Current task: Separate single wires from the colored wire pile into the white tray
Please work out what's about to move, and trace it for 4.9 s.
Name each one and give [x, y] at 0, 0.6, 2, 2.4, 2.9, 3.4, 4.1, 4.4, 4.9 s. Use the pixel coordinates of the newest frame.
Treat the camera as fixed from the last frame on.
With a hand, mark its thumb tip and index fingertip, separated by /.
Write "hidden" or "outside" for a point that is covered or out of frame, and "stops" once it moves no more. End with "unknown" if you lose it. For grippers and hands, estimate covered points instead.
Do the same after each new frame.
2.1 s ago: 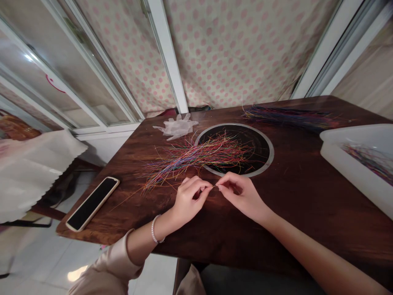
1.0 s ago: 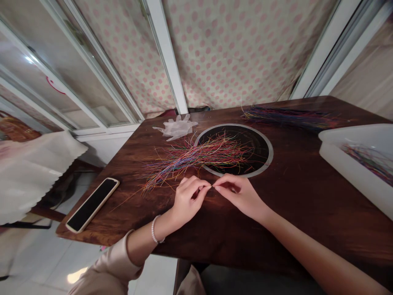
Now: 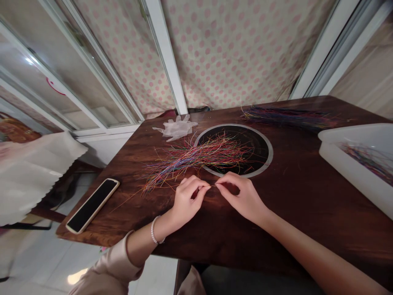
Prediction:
left hand: [209, 186]/[209, 190] [210, 187]/[210, 191] [204, 185]/[205, 199] [206, 185]/[209, 194] [206, 184]/[211, 187] [208, 186]/[211, 191] [207, 187]/[212, 192] stops
right hand: [219, 185]/[216, 188] [218, 186]/[216, 188] [220, 190]/[217, 197] [221, 187]/[218, 194] [222, 186]/[218, 182] [220, 186]/[216, 189] [221, 187]/[217, 192] stops

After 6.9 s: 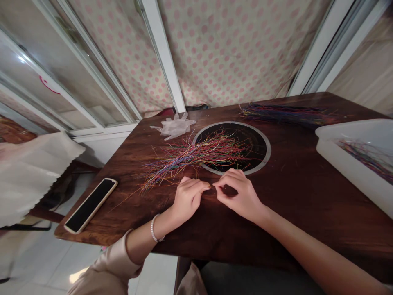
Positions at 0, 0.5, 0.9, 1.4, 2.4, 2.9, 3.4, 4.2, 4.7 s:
thin red-orange wire: [212, 184] [212, 184] [212, 184] [212, 184] [211, 183] [211, 185] [210, 178] [199, 185] [200, 182]
left hand: [203, 185]/[210, 191] [203, 184]/[209, 189] [203, 184]/[208, 190] [202, 183]/[208, 189] [204, 184]/[209, 187] [205, 187]/[209, 189] [203, 184]/[208, 185] [198, 188]/[202, 198] [204, 191]/[207, 202]
right hand: [219, 186]/[216, 189] [219, 184]/[217, 186] [219, 183]/[217, 187] [219, 183]/[217, 188] [216, 183]/[214, 183] [216, 185]/[214, 187] [228, 169]/[224, 170] [212, 208]/[196, 185] [214, 205]/[200, 182]

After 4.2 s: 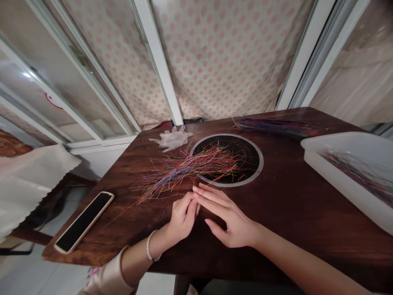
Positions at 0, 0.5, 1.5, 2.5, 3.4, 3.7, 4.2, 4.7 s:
thin red-orange wire: [196, 197] [198, 193] [196, 195] [198, 193] [211, 191] [216, 190] [338, 155] [376, 162]
left hand: [196, 199]/[200, 209] [201, 203]/[204, 214] [199, 201]/[203, 211] [199, 201]/[204, 208] [201, 199]/[209, 203] [206, 205]/[214, 207] [207, 212]/[214, 214] [211, 215]/[214, 216]
right hand: [209, 220]/[194, 196] [211, 216]/[197, 193] [212, 218]/[194, 195] [213, 215]/[197, 195] [217, 193]/[211, 188] [222, 184]/[217, 182] [333, 145]/[342, 143] [369, 160]/[378, 158]

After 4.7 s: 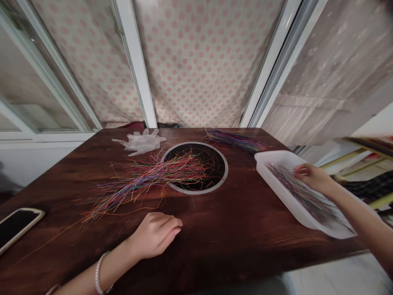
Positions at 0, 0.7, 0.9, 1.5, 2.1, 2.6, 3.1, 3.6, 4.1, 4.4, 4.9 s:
left hand: [177, 227]/[181, 228] [182, 230]/[182, 233] [182, 227]/[180, 232] [183, 229]/[177, 235] [185, 229]/[176, 237] [185, 230]/[176, 236] [185, 230]/[175, 238] [185, 231]/[176, 239] [185, 232]/[176, 239] [186, 232]/[175, 239] [174, 210]/[178, 197]
right hand: [293, 173]/[297, 172] [210, 184]/[203, 180] [191, 181]/[186, 178] [177, 177]/[174, 181] [180, 177]/[176, 181] [178, 180]/[175, 185] [179, 180]/[176, 184] [176, 177]/[172, 179] [174, 168]/[172, 173] [173, 171]/[172, 176] [177, 175]/[176, 179]

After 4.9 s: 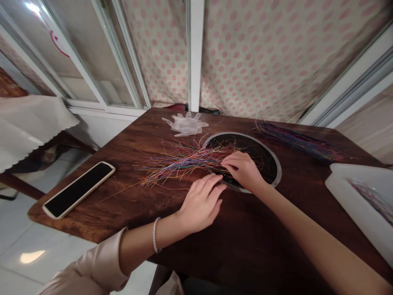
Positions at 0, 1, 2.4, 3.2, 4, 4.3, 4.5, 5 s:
thin orange and purple wire strands: [221, 164] hidden [192, 194] [195, 191] stops
left hand: [220, 199]/[225, 187] [222, 197]/[229, 191] [229, 196]/[226, 201] [229, 196]/[228, 192] [229, 199]/[230, 195] [228, 199]/[230, 193] stops

